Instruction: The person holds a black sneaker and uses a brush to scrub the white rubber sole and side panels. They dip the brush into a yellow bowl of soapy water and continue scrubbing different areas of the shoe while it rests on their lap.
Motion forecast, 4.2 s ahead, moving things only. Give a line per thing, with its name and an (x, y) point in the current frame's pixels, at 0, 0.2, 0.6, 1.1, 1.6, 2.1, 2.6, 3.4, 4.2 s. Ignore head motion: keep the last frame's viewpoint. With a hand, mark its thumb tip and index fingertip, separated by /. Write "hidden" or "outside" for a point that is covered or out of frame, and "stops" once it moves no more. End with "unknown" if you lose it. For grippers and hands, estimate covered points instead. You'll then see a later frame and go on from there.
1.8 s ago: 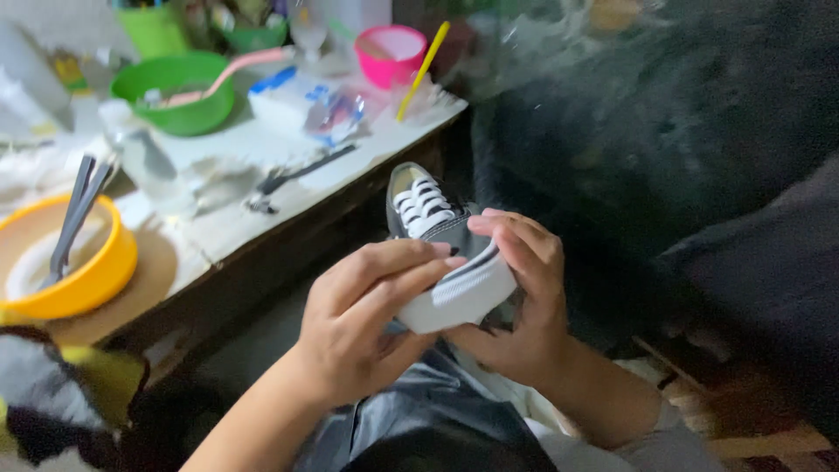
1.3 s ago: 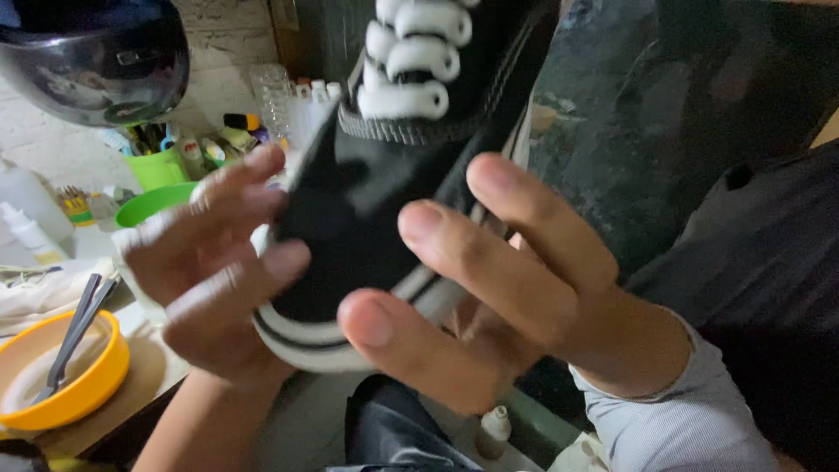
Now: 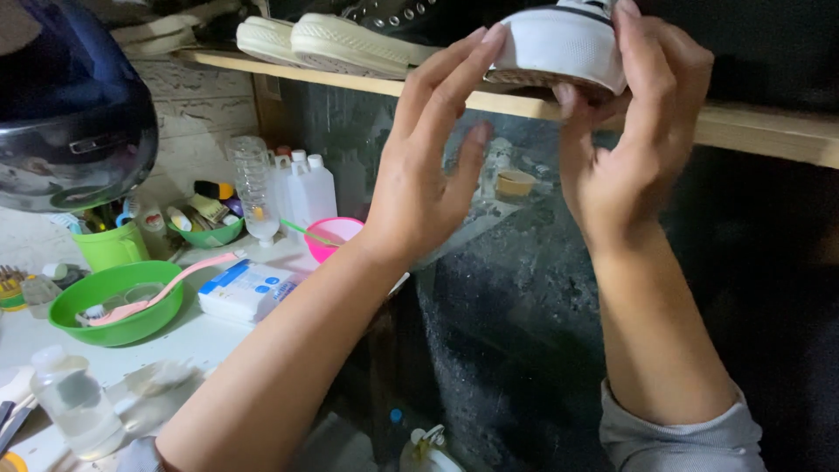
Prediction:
black sneaker with white laces: (561, 46) (526, 53) (524, 68) (530, 85) hidden hidden hidden hidden hidden
left hand: (480, 119)/(490, 50) (461, 137)/(454, 61) (467, 165)/(451, 79) (507, 218)/(498, 126) outside outside unknown
right hand: (573, 82)/(635, 18) (548, 84)/(583, 23) (538, 92)/(580, 36) (536, 140)/(591, 104) outside outside outside outside outside

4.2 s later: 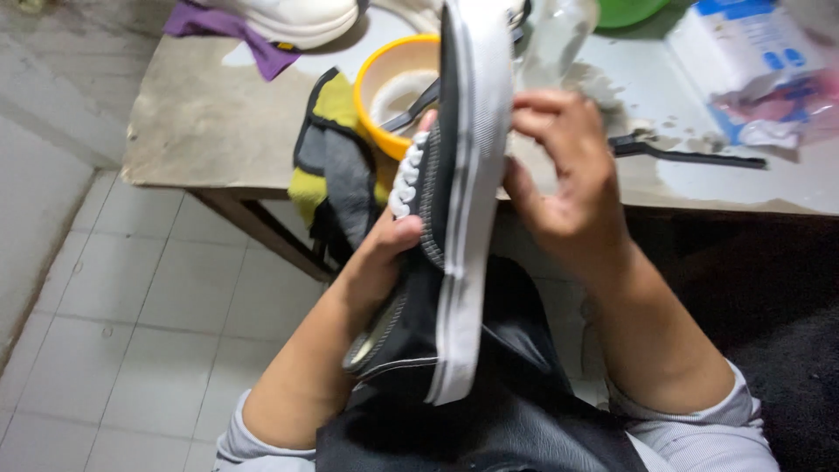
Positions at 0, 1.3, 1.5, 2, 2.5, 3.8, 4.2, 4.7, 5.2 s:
black sneaker with white laces: (439, 216) (612, 131) (581, 130) (392, 157) (327, 186) (338, 189) (346, 191) (327, 284) (371, 397)
black scrubbing brush: (413, 110) (413, 110) (413, 110) (423, 99) (433, 86) (443, 102) (444, 97) (457, 101) (439, 345)
black scrubbing brush: (446, 63) (446, 63) (446, 63) (430, 73) (414, 82) (594, 69) (594, 69) hidden hidden
clear plastic bottle: (557, 46) outside (679, 15) (644, 27) (644, 27) (644, 27) (644, 27) hidden hidden
left hand: (417, 221)/(432, 115) (599, 116)/(601, 76) (571, 118)/(582, 82) (367, 170)/(364, 82) (301, 181)/(298, 119) (316, 180)/(362, 167) (320, 174)/(322, 119) (302, 267)/(365, 248) (342, 357)/(406, 346)
right hand: (501, 159)/(501, 123) (645, 37)/outside (623, 37)/outside (454, 113)/(445, 102) (445, 92)/(439, 79) (478, 109)/(464, 106) (471, 109)/(462, 103) (511, 91)/(511, 93) (451, 336)/(451, 327)

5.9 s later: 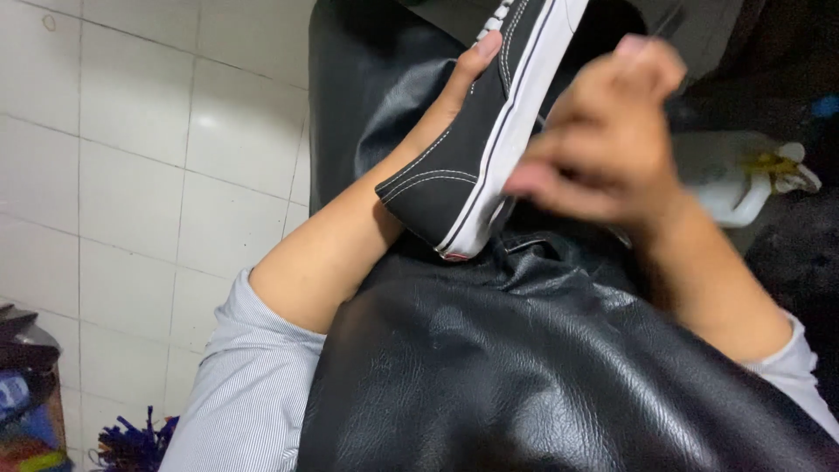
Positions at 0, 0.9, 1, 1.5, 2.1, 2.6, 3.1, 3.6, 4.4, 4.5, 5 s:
black sneaker with white laces: (485, 138) (521, 126) (532, 121) (551, 111) (565, 105) (565, 97) (574, 92) (563, 98) stops
black scrubbing brush: (577, 131) (582, 124) (560, 153) (559, 180) (622, 104) (618, 89) (570, 173) (609, 105) (538, 203) (592, 125) (552, 171)
left hand: (508, 55)/(565, 64) (502, 111)/(517, 66) (505, 131)/(524, 54) (528, 117)/(550, 94) (533, 97)/(494, 102) (523, 101)/(478, 129) (531, 98)/(507, 127) (517, 107)/(475, 128) stops
right hand: (508, 185)/(521, 155) (575, 100)/(591, 109) (562, 125)/(582, 128) (563, 156)/(572, 145) (628, 75)/(640, 87) (627, 66)/(639, 73) (574, 148)/(584, 147) (623, 74)/(634, 90) (540, 154)/(584, 173) (620, 69)/(636, 92) (570, 115)/(596, 147)

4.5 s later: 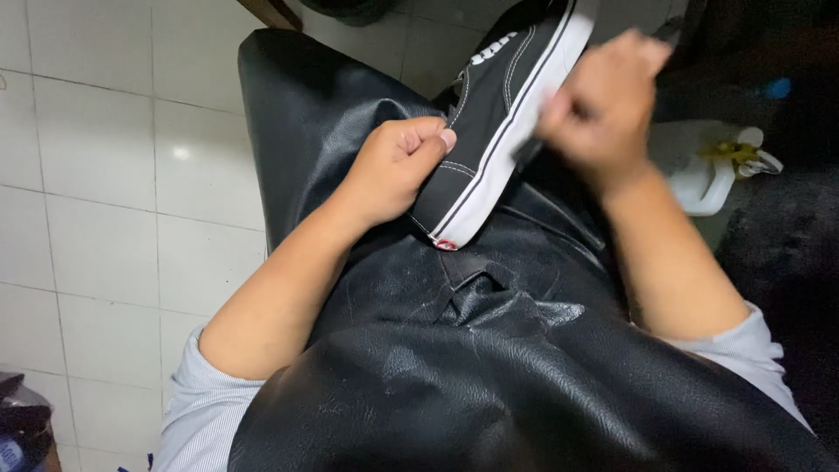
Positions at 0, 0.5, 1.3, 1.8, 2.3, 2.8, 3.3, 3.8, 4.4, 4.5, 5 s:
black sneaker with white laces: (498, 125) (501, 122) (503, 121) (505, 121) (506, 120) (497, 123) (509, 121) (543, 118) (562, 115) (547, 121) (517, 127)
black scrubbing brush: (537, 144) (500, 198) (519, 165) (543, 140) (490, 214) (556, 113) (564, 115) (620, 103) (631, 100) (613, 106) (572, 121)
left hand: (452, 134)/(421, 164) (454, 137)/(423, 166) (458, 135)/(424, 163) (464, 141)/(428, 164) (462, 141)/(433, 168) (431, 120)/(444, 160) (421, 123)/(490, 143) (459, 70)/(571, 53) (499, 152)/(570, 31) (502, 119)/(527, 98) (512, 122)/(527, 105)
right hand: (557, 88)/(575, 108) (510, 142)/(541, 169) (538, 108)/(572, 135) (559, 77)/(594, 116) (500, 154)/(536, 177) (580, 58)/(612, 92) (583, 60)/(609, 99) (647, 43)/(657, 92) (661, 44)/(668, 88) (639, 52)/(654, 94) (595, 64)/(617, 103)

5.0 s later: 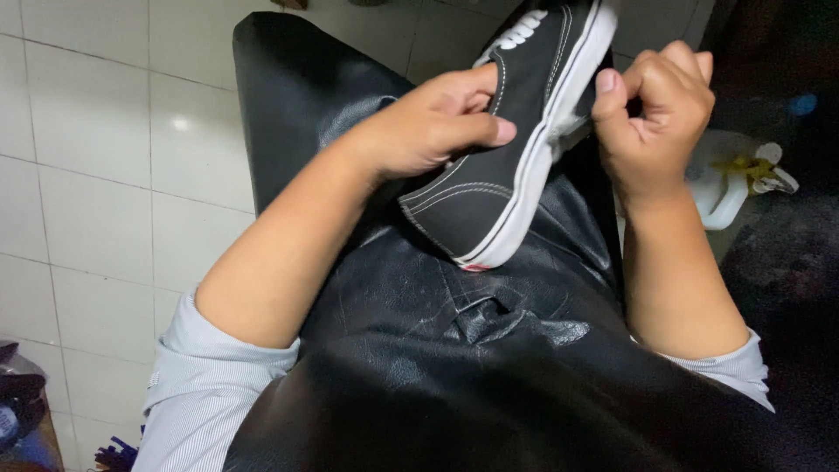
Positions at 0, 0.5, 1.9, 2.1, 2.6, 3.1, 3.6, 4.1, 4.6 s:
black sneaker with white laces: (518, 138) (531, 145) (532, 123) (540, 121) (527, 95) (490, 140) (482, 143) (481, 140) (479, 133)
black scrubbing brush: (579, 130) (597, 217) (603, 215) (605, 213) (607, 199) (489, 210) (552, 139) (495, 194) (475, 206)
left hand: (513, 133)/(531, 113) (456, 231)/(524, 144) (494, 247)/(523, 219) (495, 250)/(508, 238) (462, 190)/(480, 152) (443, 90)/(460, 143) (446, 70)/(522, 99) (451, 76)/(506, 106) (460, 77)/(508, 103)
right hand: (609, 70)/(629, 114) (624, 146)/(632, 168) (601, 154)/(620, 149) (606, 159)/(645, 163) (613, 140)/(601, 129) (488, 194)/(506, 180) (558, 114)/(579, 115) (507, 167)/(523, 162) (471, 183)/(506, 179)

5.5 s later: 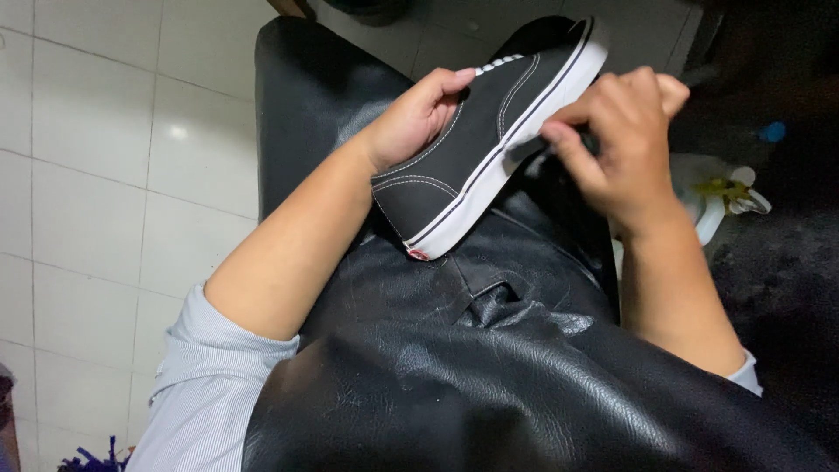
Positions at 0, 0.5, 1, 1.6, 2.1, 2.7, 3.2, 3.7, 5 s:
black scrubbing brush: (535, 147) (460, 234) (503, 172) (506, 183) (493, 182) (510, 185) (535, 161) (498, 210) (516, 186)
right hand: (545, 127)/(558, 128) (468, 214)/(469, 208) (508, 150)/(521, 153) (517, 160)/(536, 163) (503, 159)/(528, 169) (524, 153)/(544, 157) (546, 130)/(566, 132) (505, 181)/(529, 183) (529, 151)/(545, 153)

